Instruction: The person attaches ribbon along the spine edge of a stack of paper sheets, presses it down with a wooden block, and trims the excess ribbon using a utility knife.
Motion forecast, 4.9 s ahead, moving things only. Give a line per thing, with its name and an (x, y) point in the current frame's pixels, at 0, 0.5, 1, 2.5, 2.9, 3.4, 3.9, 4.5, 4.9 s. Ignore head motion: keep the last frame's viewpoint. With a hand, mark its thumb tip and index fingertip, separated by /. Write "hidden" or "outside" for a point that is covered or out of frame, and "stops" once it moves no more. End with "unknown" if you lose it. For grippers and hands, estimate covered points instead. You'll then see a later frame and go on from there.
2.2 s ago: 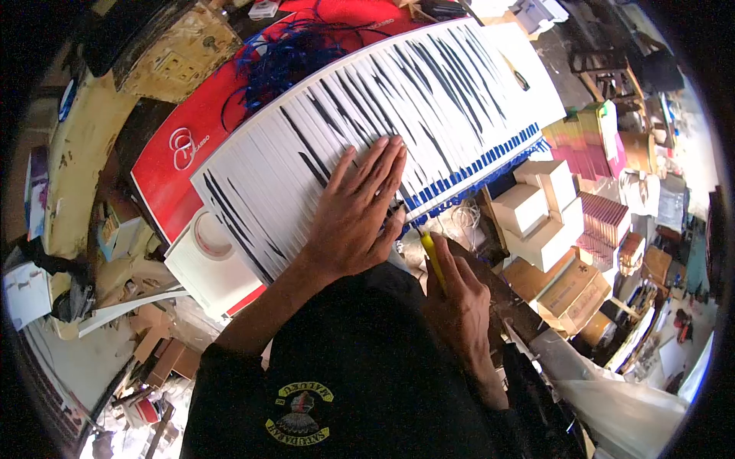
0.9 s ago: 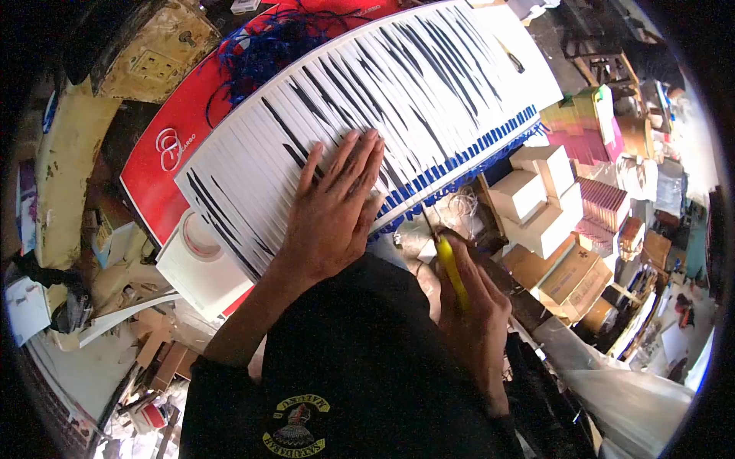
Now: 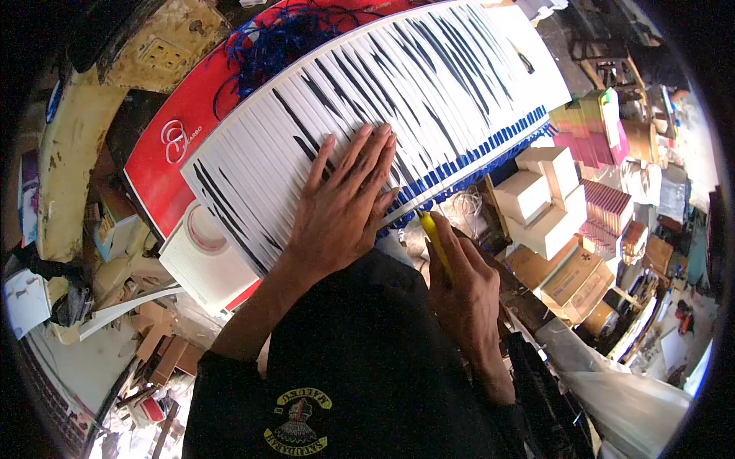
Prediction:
yellow utility knife: (434, 236) (431, 238) (434, 241) (429, 248) (449, 270) (417, 248) (418, 246) (420, 247) (430, 257)
right hand: (433, 257)/(434, 214) (430, 256)/(431, 214) (437, 269)/(440, 221) (431, 267)/(431, 229) (444, 293)/(446, 252) (420, 271)/(418, 229) (420, 271)/(417, 229) (422, 268)/(422, 235) (429, 280)/(433, 239)

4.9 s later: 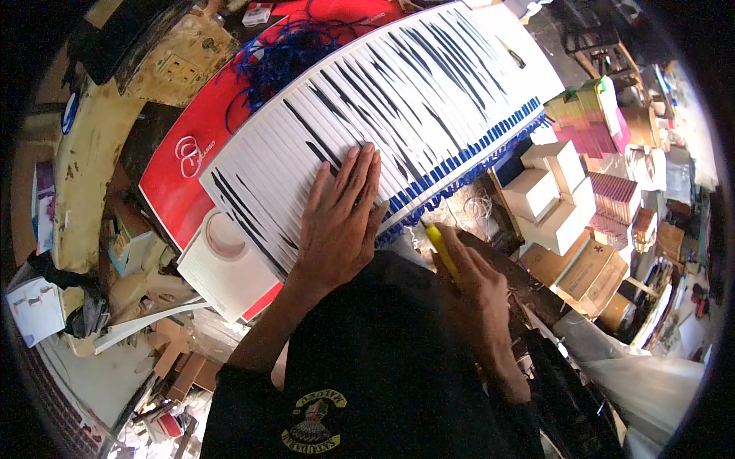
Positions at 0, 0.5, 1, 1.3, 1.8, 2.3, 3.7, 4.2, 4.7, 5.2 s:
yellow utility knife: (441, 247) (423, 246) (422, 243) (422, 243) (446, 269) (422, 254) (416, 255) stops
right hand: (442, 270)/(442, 229) (425, 265)/(422, 225) (426, 265)/(424, 228) (430, 266)/(428, 232) (441, 282)/(440, 249) (423, 270)/(419, 234) (417, 275)/(414, 239) stops

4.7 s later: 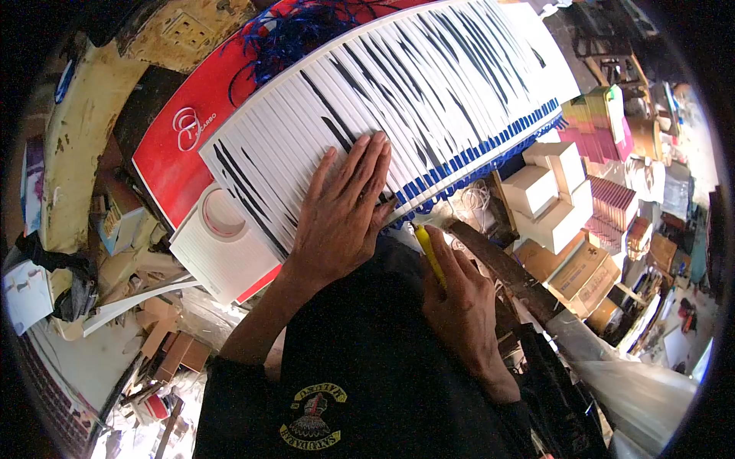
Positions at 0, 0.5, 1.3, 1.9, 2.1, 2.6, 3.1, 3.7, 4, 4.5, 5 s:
yellow utility knife: (428, 249) (428, 248) (427, 248) (428, 249) (431, 250) (427, 246) (430, 249) (430, 271) (434, 239) (419, 246) (418, 246)
left hand: (389, 204)/(384, 149) (387, 202)/(385, 149) (385, 202)/(385, 147) (386, 203)/(389, 148) (384, 203)/(389, 148) (383, 206)/(391, 148) (384, 204)/(389, 148) (380, 200)/(382, 144) (379, 206)/(375, 153) (380, 209)/(375, 153) (372, 202)/(375, 153)
right hand: (428, 269)/(428, 228) (426, 269)/(425, 227) (428, 270)/(426, 226) (430, 270)/(427, 227) (430, 271)/(429, 228) (425, 264)/(424, 224) (430, 269)/(429, 228) (434, 282)/(435, 250) (435, 260)/(436, 220) (420, 266)/(419, 224) (423, 273)/(421, 237)

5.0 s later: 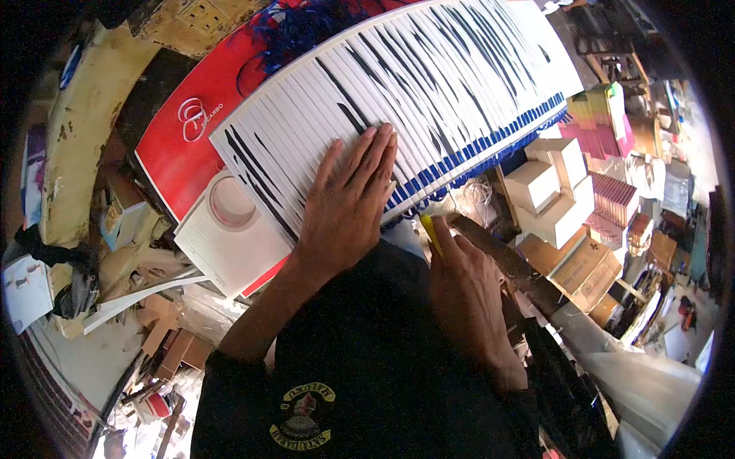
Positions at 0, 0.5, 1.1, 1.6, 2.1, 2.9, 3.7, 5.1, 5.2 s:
yellow utility knife: (432, 233) (429, 237) (427, 238) (427, 239) (449, 273) (423, 246) (442, 274) (416, 247) (412, 247)
left hand: (387, 188)/(390, 141) (386, 194)/(389, 143) (386, 195)/(389, 143) (384, 192)/(388, 141) (376, 196)/(377, 144) (383, 201)/(378, 145) (375, 203)/(369, 147) (369, 208)/(364, 152) (368, 207)/(363, 153)
right hand: (437, 261)/(435, 224) (427, 253)/(428, 216) (427, 256)/(426, 215) (428, 262)/(428, 221) (441, 284)/(440, 247) (424, 259)/(426, 222) (435, 283)/(435, 249) (419, 267)/(420, 229) (413, 265)/(412, 227)

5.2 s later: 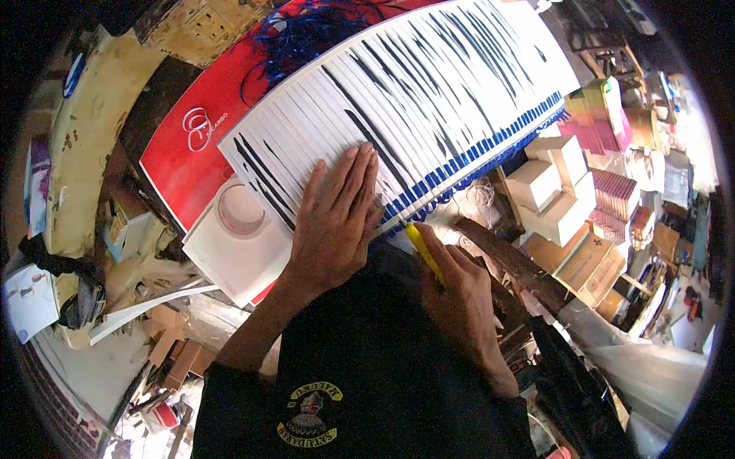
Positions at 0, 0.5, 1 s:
yellow utility knife: (421, 248) (423, 253) (432, 282)
right hand: (423, 265)/(421, 228) (426, 271)/(423, 237) (433, 299)/(433, 262)

